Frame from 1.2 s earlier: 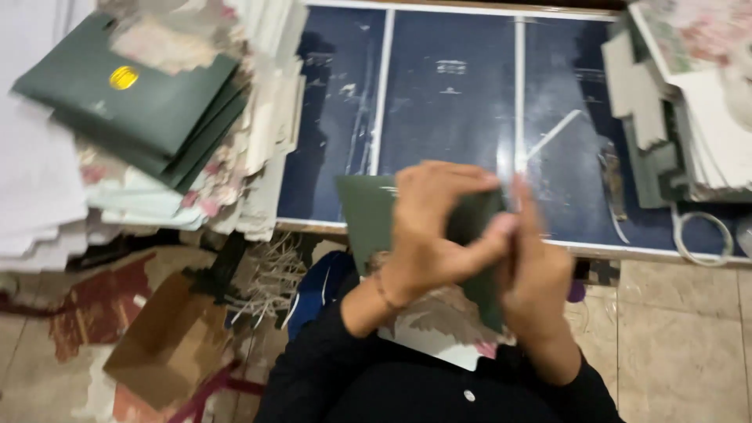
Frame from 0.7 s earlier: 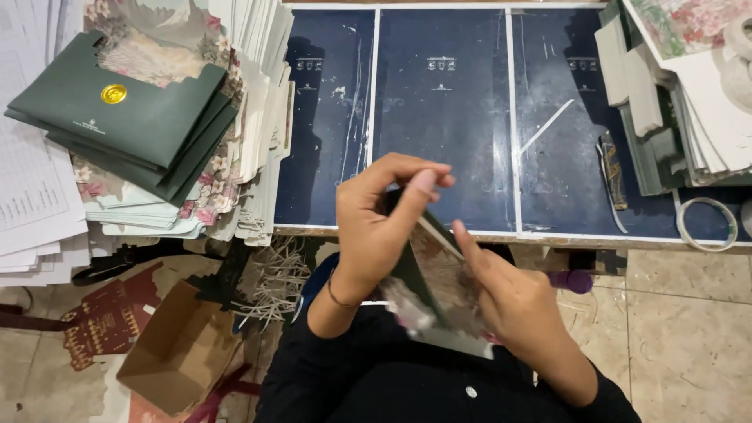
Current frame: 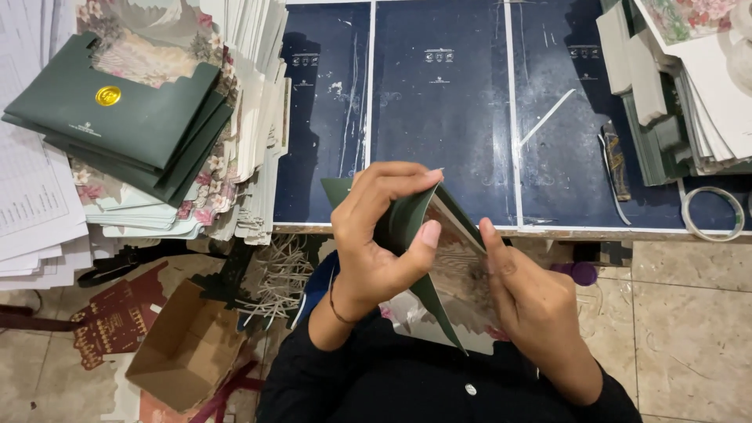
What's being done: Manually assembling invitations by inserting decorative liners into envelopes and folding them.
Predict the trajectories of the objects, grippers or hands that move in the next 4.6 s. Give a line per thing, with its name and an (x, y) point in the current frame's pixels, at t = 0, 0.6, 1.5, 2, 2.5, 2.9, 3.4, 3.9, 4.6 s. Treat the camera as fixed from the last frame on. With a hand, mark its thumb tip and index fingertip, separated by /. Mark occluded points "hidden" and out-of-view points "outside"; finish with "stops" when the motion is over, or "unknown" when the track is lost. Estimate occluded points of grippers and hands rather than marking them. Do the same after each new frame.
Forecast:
green envelope with gold seal and floral liner: (425, 253) (422, 255) (386, 203) (333, 159) (107, 75) (97, 72) stops
left hand: (437, 219)/(436, 182) (443, 190)/(444, 176) (468, 237)/(492, 196) (203, 179)/(206, 163) outside outside outside outside outside
right hand: (493, 263)/(489, 227) (497, 278)/(486, 233) (469, 290)/(490, 202) (476, 184)/(467, 148) (481, 159)/(480, 138) (477, 156)/(479, 138) (480, 157)/(478, 143) (468, 154)/(468, 142) (472, 159)/(468, 147)

